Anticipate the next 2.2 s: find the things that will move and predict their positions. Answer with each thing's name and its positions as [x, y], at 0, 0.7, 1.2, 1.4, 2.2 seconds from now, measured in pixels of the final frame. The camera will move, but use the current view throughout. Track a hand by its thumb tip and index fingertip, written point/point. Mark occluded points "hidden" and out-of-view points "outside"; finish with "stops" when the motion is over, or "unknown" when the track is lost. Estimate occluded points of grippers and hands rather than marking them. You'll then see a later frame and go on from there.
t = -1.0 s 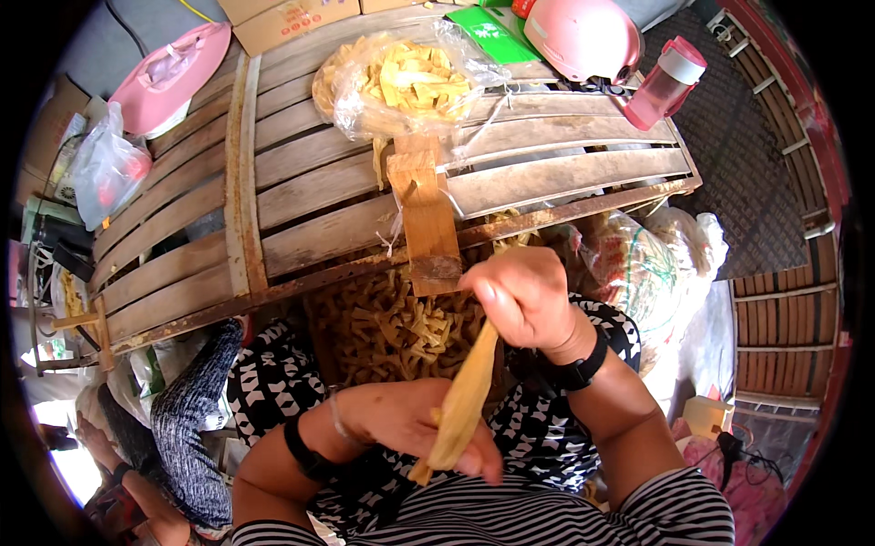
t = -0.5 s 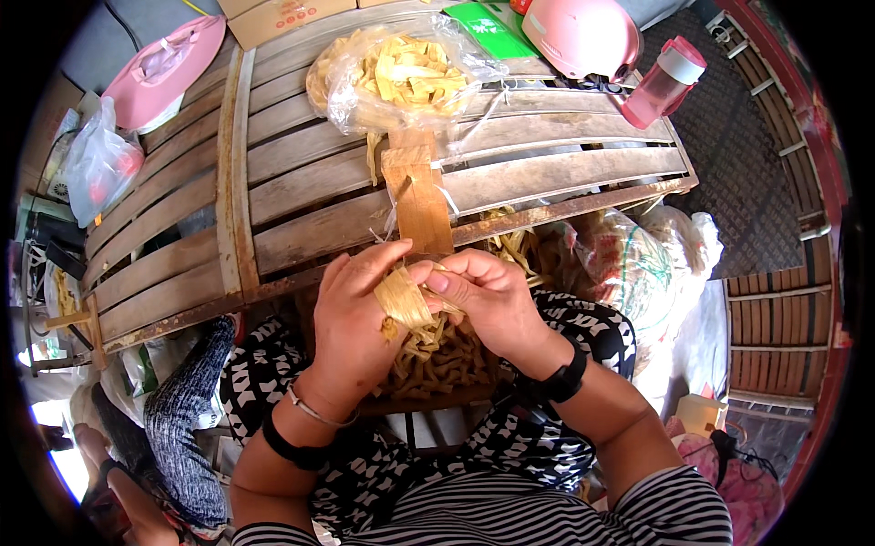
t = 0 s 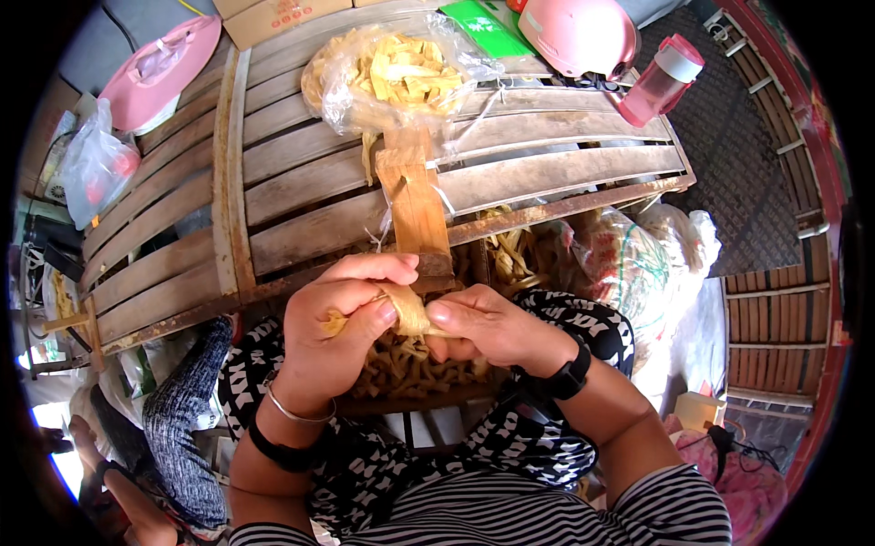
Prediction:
yellow tofu skin strip: [405, 308] [407, 274] [398, 303] [430, 385] [402, 311]
left hand: [394, 306]/[404, 306] [390, 271]/[392, 264] [388, 271]/[397, 271] [452, 367]/[449, 374] [408, 311]/[408, 296]
right hand: [428, 307]/[441, 351] [443, 267]/[456, 272] [430, 280]/[424, 269] [432, 324]/[418, 318] [413, 315]/[413, 304]

